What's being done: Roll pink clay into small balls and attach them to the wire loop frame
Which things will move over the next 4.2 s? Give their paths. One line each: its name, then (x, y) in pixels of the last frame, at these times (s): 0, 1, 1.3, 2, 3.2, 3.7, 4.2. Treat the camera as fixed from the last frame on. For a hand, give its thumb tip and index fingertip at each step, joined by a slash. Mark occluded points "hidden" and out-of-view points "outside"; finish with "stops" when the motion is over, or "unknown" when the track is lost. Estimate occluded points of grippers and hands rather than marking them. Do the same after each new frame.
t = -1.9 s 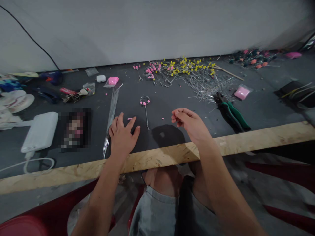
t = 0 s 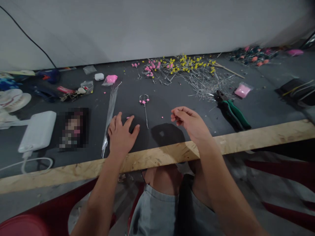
left hand: (137, 126)/(133, 117) (136, 126)/(133, 118) (135, 126)/(132, 119) (131, 120)/(132, 117) (128, 122)/(133, 117) stops

